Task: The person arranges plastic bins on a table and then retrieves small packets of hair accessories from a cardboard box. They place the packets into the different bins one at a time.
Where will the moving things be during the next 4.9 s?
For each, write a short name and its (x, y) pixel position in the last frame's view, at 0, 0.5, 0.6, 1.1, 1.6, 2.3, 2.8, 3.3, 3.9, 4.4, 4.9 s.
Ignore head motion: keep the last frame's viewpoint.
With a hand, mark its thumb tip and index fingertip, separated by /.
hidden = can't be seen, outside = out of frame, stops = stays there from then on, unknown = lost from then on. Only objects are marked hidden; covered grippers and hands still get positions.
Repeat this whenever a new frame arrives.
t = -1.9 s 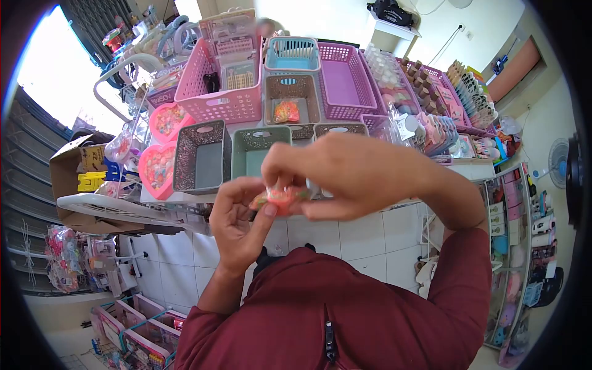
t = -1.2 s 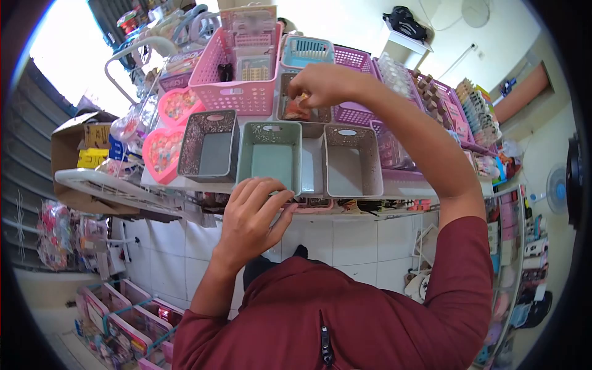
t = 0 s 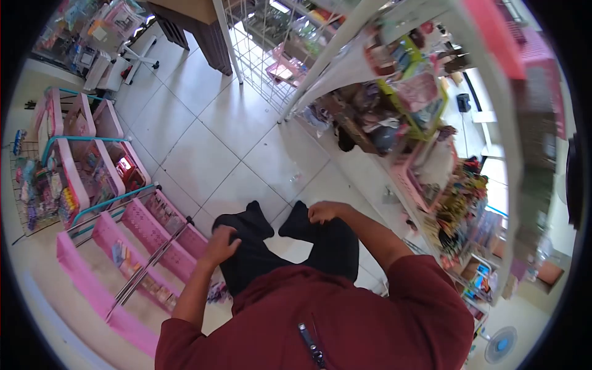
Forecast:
clear packet with pink hair accessory: (296, 178) (296, 178) (292, 168) (242, 177) (105, 179) (435, 283) hidden (546, 223) hidden hidden hidden
left hand: (241, 246)/(238, 238) (227, 200)/(222, 190) (227, 199)/(223, 189) (241, 206)/(233, 193) (69, 203)/(77, 196) (430, 299)/(430, 292) (523, 256)/(529, 251) (555, 236)/(563, 230) unknown
right hand: (311, 222)/(312, 220) (292, 183)/(293, 172) (290, 184)/(291, 175) (248, 176)/(246, 176) (79, 180)/(95, 194) (470, 348)/(475, 324) unknown

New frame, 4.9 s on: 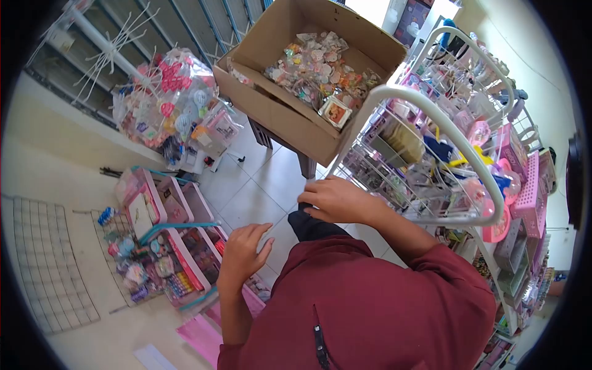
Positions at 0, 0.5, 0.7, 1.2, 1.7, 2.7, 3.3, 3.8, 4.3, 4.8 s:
orange and green hair tie packet: hidden hidden hidden hidden hidden (361, 237) (403, 334) (528, 301) (535, 254) (540, 263)
orange and yellow hair tie packet: hidden hidden hidden hidden (329, 38) (311, 139) (417, 315) (479, 315) (505, 289) (548, 257)
left hand: (272, 241)/(269, 228) (287, 81)/(290, 73) (321, 64)/(329, 58) (330, 74)/(336, 72) (320, 31)/(324, 36) (321, 126)/(317, 144) (419, 317)/(417, 316) (481, 316)/(485, 314) (507, 296)/(512, 288) (523, 289)/(530, 282)
right hand: (313, 213)/(308, 202) (296, 133)/(296, 108) (294, 125)/(300, 104) (324, 75)/(331, 77) (344, 85)/(356, 75) (360, 236)/(378, 235) (405, 337)/(411, 333) (525, 307)/(528, 305) (538, 256)/(538, 255) (549, 258)/(553, 250)

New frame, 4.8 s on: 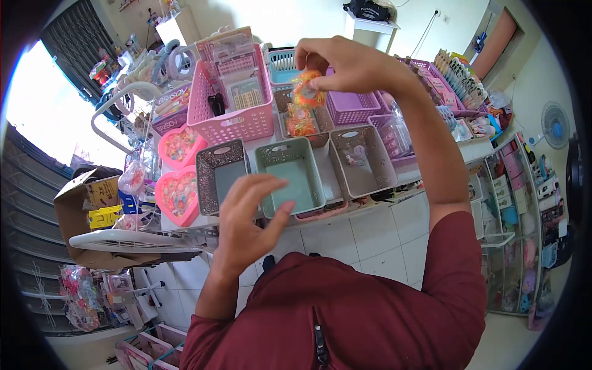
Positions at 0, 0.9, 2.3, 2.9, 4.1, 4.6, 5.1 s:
orange and yellow hair tie packet: (308, 90) (302, 111) hidden hidden hidden hidden hidden
orange hair tie packet: hidden hidden hidden hidden (98, 195) (80, 242) (150, 326)
orange and lime hair tie packet: (91, 218) (91, 218) (91, 218) (91, 218) (75, 247) (66, 240) (104, 307)
left hand: (284, 201)/(280, 179) (302, 232)/(300, 217) (185, 346)/(197, 347) (76, 237)/(80, 232) (74, 243)/(75, 240) (62, 242)/(67, 231) (99, 306)/(102, 290)
right hand: (311, 87)/(301, 70) (319, 105)/(314, 96) (175, 311)/(179, 306) (92, 273)/(91, 270) (95, 194)/(99, 192) (79, 242)/(80, 234) (148, 327)/(148, 315)

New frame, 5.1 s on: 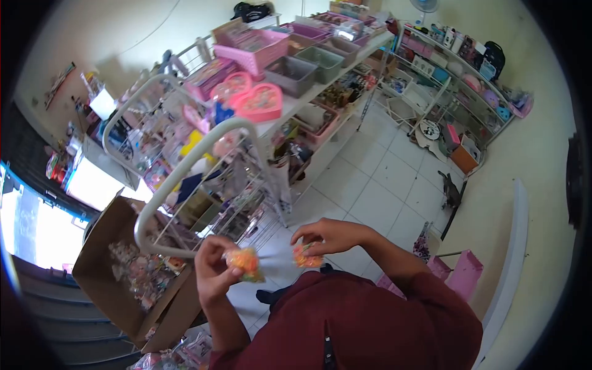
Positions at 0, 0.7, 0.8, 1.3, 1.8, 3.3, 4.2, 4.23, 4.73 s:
orange hair tie packet: (307, 255) (367, 103) (357, 71) (301, 44) hidden hidden hidden hidden hidden
orange and lime hair tie packet: (244, 264) (325, 122) (324, 110) (320, 75) (323, 25) (303, 39) (308, 30) (308, 30) hidden
left hand: (237, 268)/(225, 244) (320, 124)/(314, 117) (319, 112)/(312, 106) (316, 79)/(304, 77) (322, 34)/(307, 27) (329, 50)/(311, 43) (331, 53)/(313, 43) (331, 53)/(313, 43) (352, 122)/(354, 126)
right hand: (306, 257)/(294, 248) (373, 103)/(365, 93) (365, 71)/(358, 65) (308, 39)/(303, 39) (329, 24)/(318, 24) (304, 42)/(298, 47) (382, 37)/(374, 33) (384, 38)/(376, 35) (360, 151)/(356, 156)

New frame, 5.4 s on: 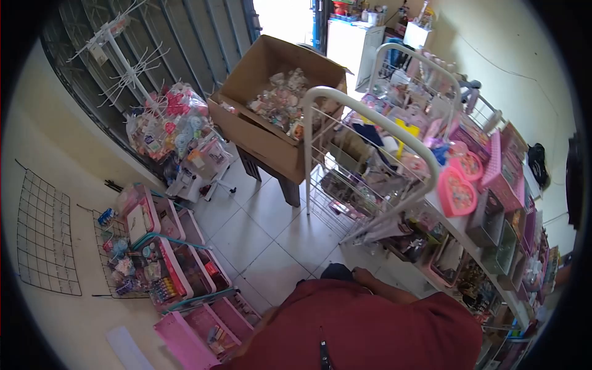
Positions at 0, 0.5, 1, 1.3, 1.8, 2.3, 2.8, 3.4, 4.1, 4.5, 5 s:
orange hair tie packet: hidden hidden hidden hidden hidden (296, 99) (254, 62) (255, 66) (237, 74) (325, 210) (396, 287)
orange and yellow hair tie packet: hidden hidden hidden hidden hidden hidden hidden hidden (253, 108) (333, 254) (394, 325)
left hand: (263, 303)/(265, 304) (232, 204)/(236, 213) (298, 94)/(301, 97) (309, 124)/(306, 121) (300, 113)/(305, 110) (294, 93)/(302, 89) (245, 62)/(265, 62) (249, 66)/(257, 64) (232, 72)/(241, 75) (315, 213)/(328, 213) (394, 288)/(399, 288)
right hand: (351, 273)/(352, 272) (306, 216)/(306, 219) (272, 136)/(264, 140) (266, 122)/(262, 121) (264, 108)/(266, 109) (271, 99)/(277, 99) (300, 118)/(305, 118) (293, 103)/(301, 105) (255, 107)/(258, 107) (323, 253)/(333, 249) (397, 326)/(402, 324)

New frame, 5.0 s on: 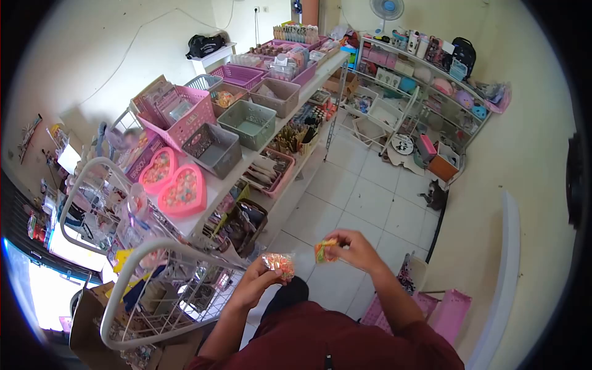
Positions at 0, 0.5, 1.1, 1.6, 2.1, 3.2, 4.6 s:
orange hair tie packet: (279, 265) (252, 193) (263, 137) (251, 83) (232, 98) hidden hidden
orange and yellow hair tie packet: (327, 251) (237, 81) (218, 102) (221, 81) (221, 81) hidden hidden
left hand: (279, 271)/(281, 260) (249, 198)/(252, 188) (266, 141)/(259, 136) (258, 91)/(234, 90) (264, 101)/(241, 97) (307, 299)/(305, 302) (144, 335)/(140, 333)
right hand: (327, 249)/(325, 241) (247, 76)/(241, 73) (223, 98)/(217, 102) (262, 71)/(251, 78) (238, 91)/(237, 93) (290, 222)/(288, 225) outside

